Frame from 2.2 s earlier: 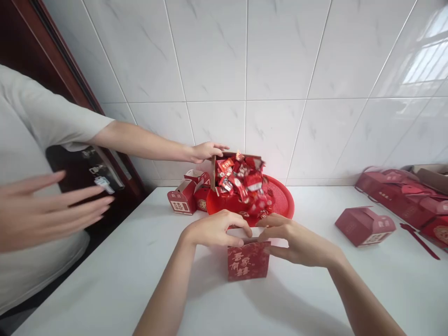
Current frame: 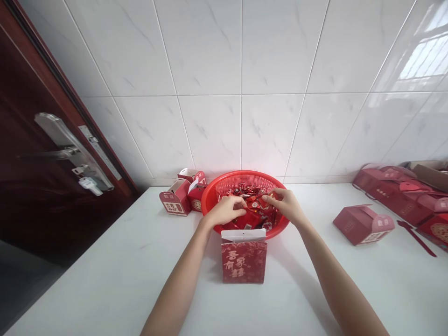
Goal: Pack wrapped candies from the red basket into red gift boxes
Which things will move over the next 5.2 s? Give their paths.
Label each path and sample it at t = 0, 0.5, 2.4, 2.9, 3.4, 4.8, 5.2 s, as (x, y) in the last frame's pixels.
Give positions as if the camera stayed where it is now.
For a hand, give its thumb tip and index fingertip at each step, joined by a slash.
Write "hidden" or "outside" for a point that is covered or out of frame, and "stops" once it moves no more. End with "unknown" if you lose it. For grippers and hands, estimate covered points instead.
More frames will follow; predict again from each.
bunch of red wrapped candies: (263, 199) (263, 195) (260, 197) (261, 197) (263, 198) (272, 193) (271, 193)
red candy packet with barcode: (245, 217) (243, 204) (243, 218) stops
left hand: (245, 211)/(246, 211) (237, 193)/(239, 188) unknown
right hand: (261, 195)/(271, 203) (261, 190)/(266, 198) (258, 194)/(262, 198) (259, 193)/(262, 197) (261, 191)/(264, 195) (271, 184)/(272, 190) (271, 184)/(272, 191)

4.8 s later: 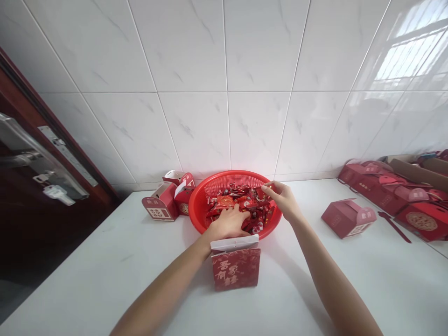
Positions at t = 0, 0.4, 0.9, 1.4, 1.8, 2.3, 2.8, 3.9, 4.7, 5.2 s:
bunch of red wrapped candies: (261, 193) (261, 193) (260, 194) (249, 196) (248, 196) (248, 197) (245, 200) (241, 198) (244, 202) (246, 201)
left hand: (251, 237)/(247, 224) (246, 223)/(246, 225) (239, 202)/(243, 206) (240, 198)/(242, 199) (239, 196)/(240, 196) (242, 199)/(240, 192) (241, 205)/(242, 189) (235, 189)/(236, 185) (234, 192)/(240, 193) (237, 200)/(242, 195)
right hand: (260, 185)/(262, 191) (260, 185)/(261, 191) (261, 184)/(262, 190) (256, 186)/(257, 193) (255, 186)/(256, 193) (255, 185)/(255, 191) (253, 187)/(253, 192) (250, 190)/(252, 195) (251, 197)/(252, 193) (248, 197)/(249, 192)

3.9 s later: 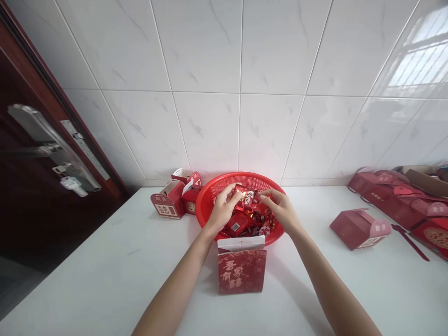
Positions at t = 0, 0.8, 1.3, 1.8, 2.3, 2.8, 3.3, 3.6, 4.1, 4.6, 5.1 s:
left hand: (244, 190)/(244, 186) (243, 194)/(248, 194) (245, 201)/(250, 197) (248, 202)/(252, 195) (247, 206)/(250, 186) (251, 204)/(248, 189) (247, 196)/(244, 183) (250, 196)/(246, 184) (246, 195)/(243, 187) (245, 195)/(243, 185) (247, 198)/(248, 191)
right hand: (259, 193)/(261, 197) (260, 200)/(261, 196) (258, 199)/(258, 194) (255, 197)/(253, 193) (253, 197)/(252, 195) (256, 194)/(258, 197) (257, 194)/(257, 193) (261, 191)/(260, 195) (258, 197)/(259, 194) (257, 202)/(256, 195) (255, 195)/(256, 193)

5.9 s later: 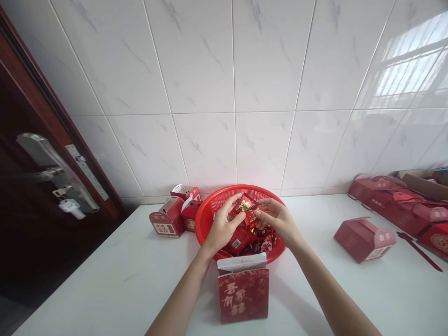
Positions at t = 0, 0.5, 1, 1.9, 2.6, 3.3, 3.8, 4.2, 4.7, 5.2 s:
bunch of red wrapped candies: (249, 209) (250, 211) (251, 212) (255, 210) (267, 210) stops
left hand: (245, 212)/(243, 195) (248, 216)/(244, 195) (249, 219)/(248, 198) (247, 212)/(246, 200) (238, 207)/(243, 202) (243, 192)/(240, 197) (247, 197)/(240, 201) (260, 190)/(255, 198) (262, 202)/(259, 200) (259, 195)/(256, 199)
right hand: (254, 210)/(256, 206) (253, 208)/(254, 205) (252, 207)/(254, 211) (253, 206)/(253, 211) (267, 201)/(270, 206) (267, 202)/(269, 205) (265, 201)/(265, 204) (261, 203)/(263, 205) (260, 204)/(260, 204) (261, 202)/(262, 201)

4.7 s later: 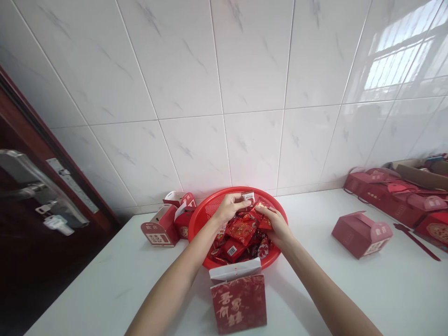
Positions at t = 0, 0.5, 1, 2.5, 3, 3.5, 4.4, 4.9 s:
red floral gift box with Chinese characters: (239, 300) (239, 300) (239, 300) (241, 315) (243, 313) (243, 316) stops
bunch of red wrapped candies: (262, 216) (263, 214) (255, 209) (249, 262) (256, 258) (245, 288) (247, 277) (266, 263)
left hand: (256, 204)/(253, 202) (252, 197)/(250, 201) (255, 214)/(254, 204) (239, 321)/(241, 265) (237, 327)/(237, 262) outside/(243, 263) outside/(252, 282) outside/(253, 280)
right hand: (254, 206)/(254, 207) (254, 205)/(256, 204) (249, 208)/(249, 209) (244, 271)/(239, 267) (249, 270)/(244, 267) (248, 305)/(227, 288) (223, 267)/(237, 281) (267, 268)/(264, 253)

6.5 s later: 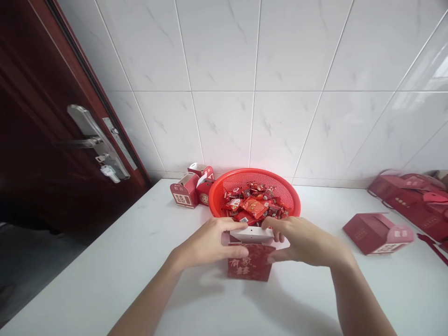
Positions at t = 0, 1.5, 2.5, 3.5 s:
red floral gift box with Chinese characters: (250, 258) (258, 236) (259, 232) (269, 217)
left hand: (248, 253)/(251, 227) (245, 196)/(243, 188) (251, 203)/(248, 200) unknown
right hand: (268, 256)/(267, 240) (274, 197)/(267, 192) (276, 194)/(273, 195) (283, 189)/(280, 192)

